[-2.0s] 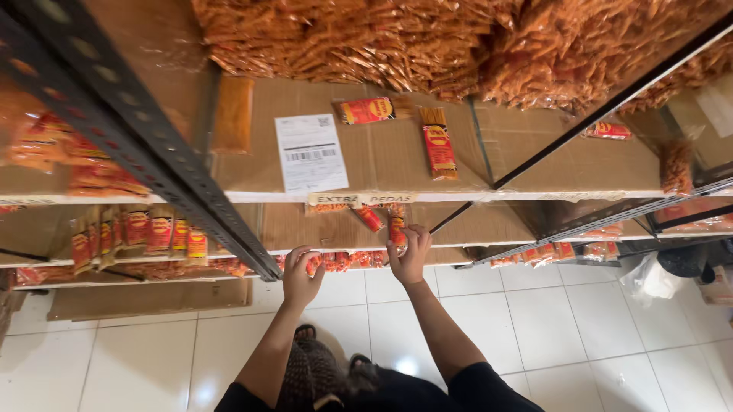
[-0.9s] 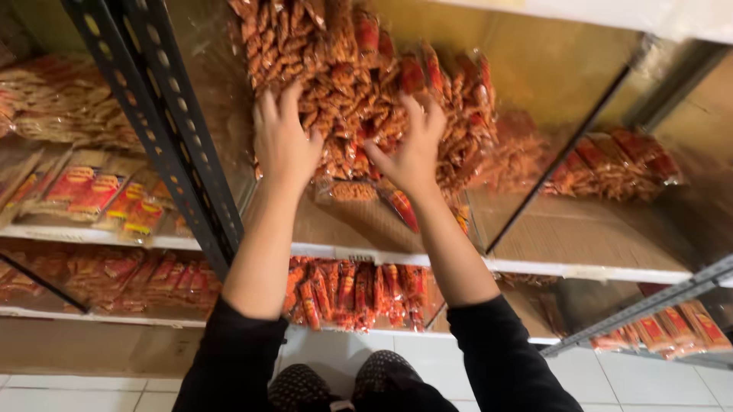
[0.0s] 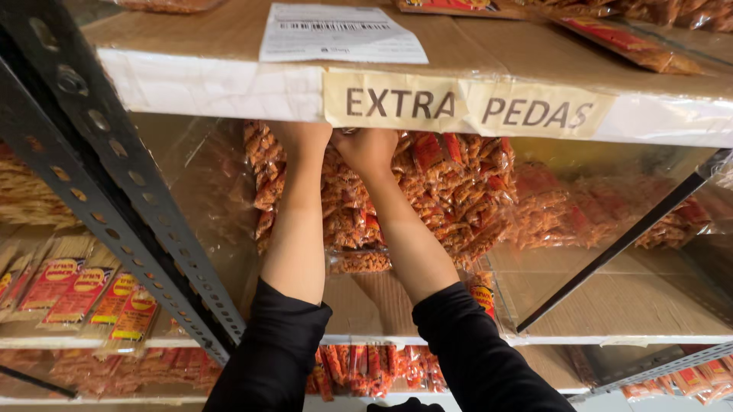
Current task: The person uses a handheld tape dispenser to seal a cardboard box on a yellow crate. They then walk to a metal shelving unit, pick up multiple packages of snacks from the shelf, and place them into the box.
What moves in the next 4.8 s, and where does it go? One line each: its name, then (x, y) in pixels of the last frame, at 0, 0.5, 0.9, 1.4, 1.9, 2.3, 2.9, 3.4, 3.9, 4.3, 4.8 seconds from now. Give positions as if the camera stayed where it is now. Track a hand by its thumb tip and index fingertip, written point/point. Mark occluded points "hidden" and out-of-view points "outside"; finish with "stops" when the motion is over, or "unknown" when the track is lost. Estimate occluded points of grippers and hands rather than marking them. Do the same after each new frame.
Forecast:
first bunch of red-labelled snack packets: hidden (394, 156) (382, 280) (370, 269) (437, 268) (477, 301) (396, 301) (404, 333) (413, 331) (356, 353) (340, 353)
second bunch of red-labelled snack packets: hidden (292, 145) (302, 272) (288, 266) (303, 268) stops
left hand: (330, 84)/(306, 70) (346, 175)/(313, 149) (339, 300)/(306, 284) (332, 299)/(259, 281) (371, 294)/(335, 260) (327, 288)/(301, 261) (417, 308)/(410, 308) (421, 324)/(411, 313) (410, 332)/(429, 318) (365, 350)/(378, 324) (300, 379)/(339, 289)
right hand: (326, 129)/(346, 112) (369, 207)/(383, 176) (365, 322)/(364, 295) (370, 304)/(373, 282) (425, 278)/(426, 262) (469, 340)/(481, 305) (452, 289)/(492, 261) (492, 234)/(496, 224) (427, 292)/(444, 275) (429, 281)/(437, 265) (391, 302)/(423, 279)

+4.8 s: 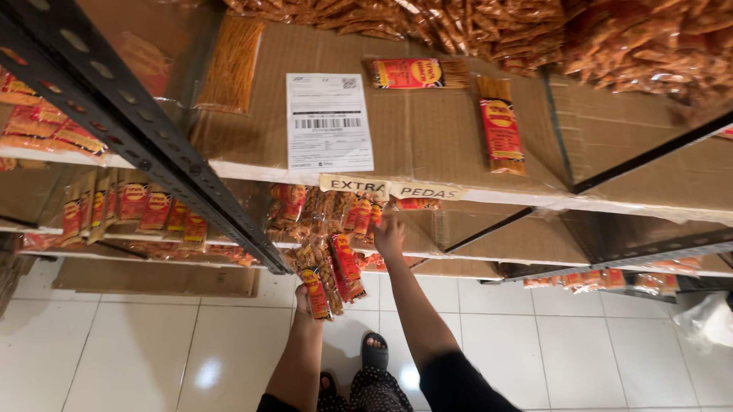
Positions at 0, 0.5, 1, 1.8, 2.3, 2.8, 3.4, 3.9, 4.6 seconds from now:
first bunch of red-labelled snack packets: (328, 275) (323, 264) (339, 250) (303, 275) (341, 283) outside outside outside outside
left hand: (308, 287)/(329, 239) (306, 262)/(320, 231) (325, 241)/(334, 224) (290, 279)/(302, 240) (314, 299)/(334, 261) outside outside outside outside
right hand: (365, 230)/(390, 215) (360, 215)/(389, 198) (371, 222)/(367, 210) (324, 201)/(346, 182) (367, 272)/(367, 240) outside outside outside outside

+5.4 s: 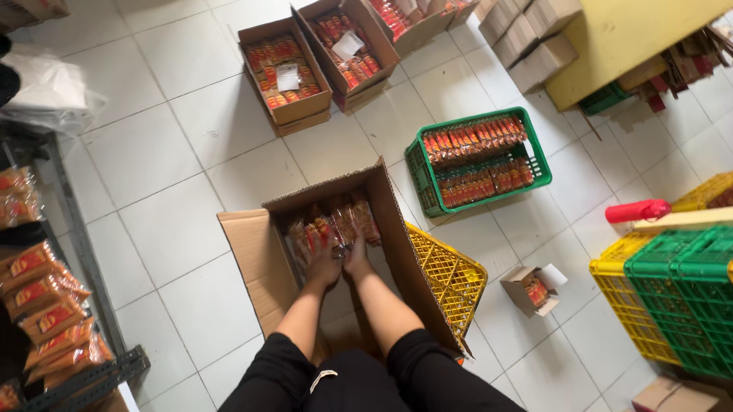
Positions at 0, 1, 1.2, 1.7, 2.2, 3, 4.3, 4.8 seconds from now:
left hand: (345, 256)/(331, 229) outside outside outside outside outside outside outside
right hand: (360, 222)/(349, 221) outside outside outside outside outside outside outside

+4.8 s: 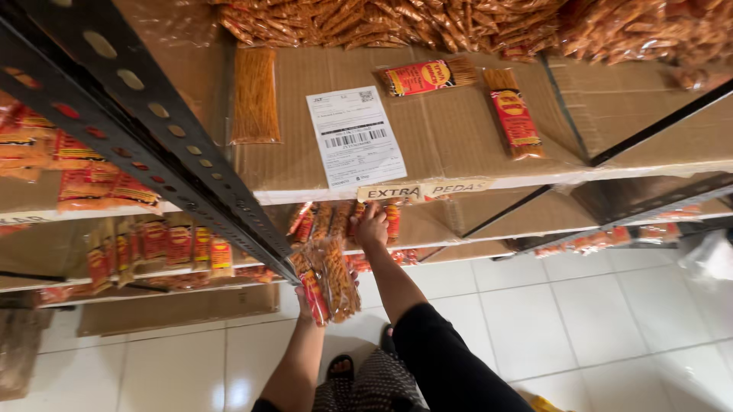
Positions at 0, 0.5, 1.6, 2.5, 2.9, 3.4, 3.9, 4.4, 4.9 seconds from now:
second bunch of red-labelled snack packets: (326, 280) (341, 270) (333, 292) (362, 277) (421, 298) outside outside outside outside
left hand: (295, 289)/(334, 250) (307, 285)/(335, 242) (293, 300)/(322, 264) (354, 297)/(358, 259) (421, 332)/(416, 282) outside outside outside outside
right hand: (354, 219)/(376, 204) (359, 267)/(364, 237) (343, 229)/(354, 206) (357, 321)/(384, 258) (450, 330)/(446, 298) outside outside outside outside

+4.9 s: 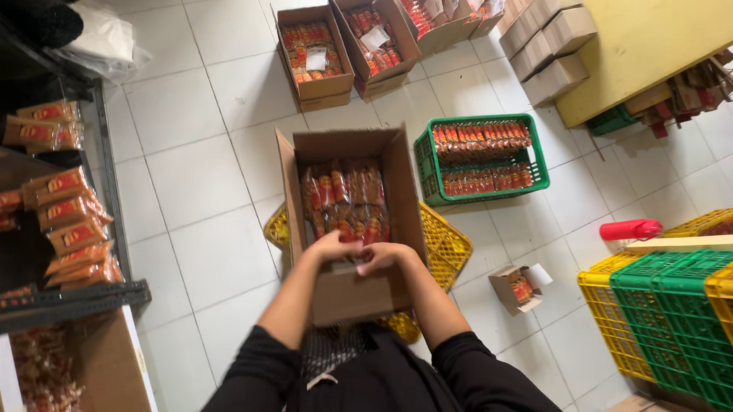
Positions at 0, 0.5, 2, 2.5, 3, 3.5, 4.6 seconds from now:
large open cardboard box: (349, 223) (372, 241) hidden hidden hidden hidden hidden
left hand: (360, 250)/(352, 244) (398, 353)/(381, 339) outside outside outside outside outside
right hand: (362, 279)/(358, 265) (418, 326)/(414, 319) outside outside outside outside outside

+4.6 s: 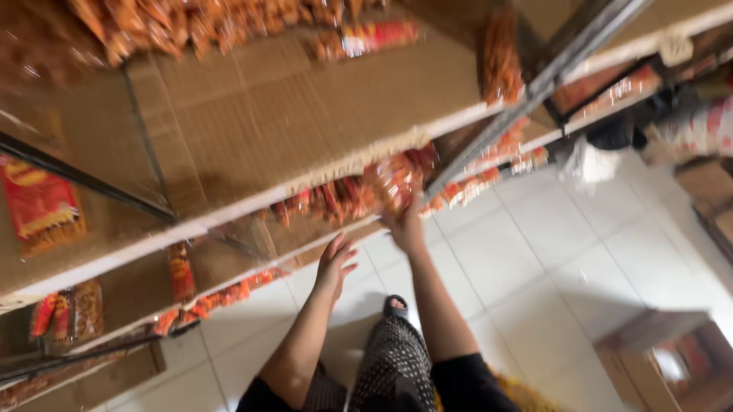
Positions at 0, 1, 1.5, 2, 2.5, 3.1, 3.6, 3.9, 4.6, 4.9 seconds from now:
third bunch of red-labelled snack packets: (395, 183) (327, 274) (314, 252) (334, 217) (318, 237) (323, 234) (322, 245) (303, 259) (306, 250) (316, 252)
left hand: (346, 247)/(343, 236) (325, 288)/(323, 265) (324, 259)/(321, 243) (341, 217)/(344, 206) (311, 234)/(322, 223) (308, 235)/(320, 218) (307, 245)/(322, 222) (277, 276)/(293, 230) (282, 265)/(296, 222) (292, 262)/(313, 216)
right hand: (384, 210)/(407, 184) (338, 299)/(338, 302) (362, 178)/(369, 154) (357, 238)/(352, 209) (316, 187)/(317, 165) (332, 183)/(339, 154) (350, 218)/(353, 185) (315, 230)/(314, 199) (339, 196)/(335, 176) (333, 248)/(332, 218)

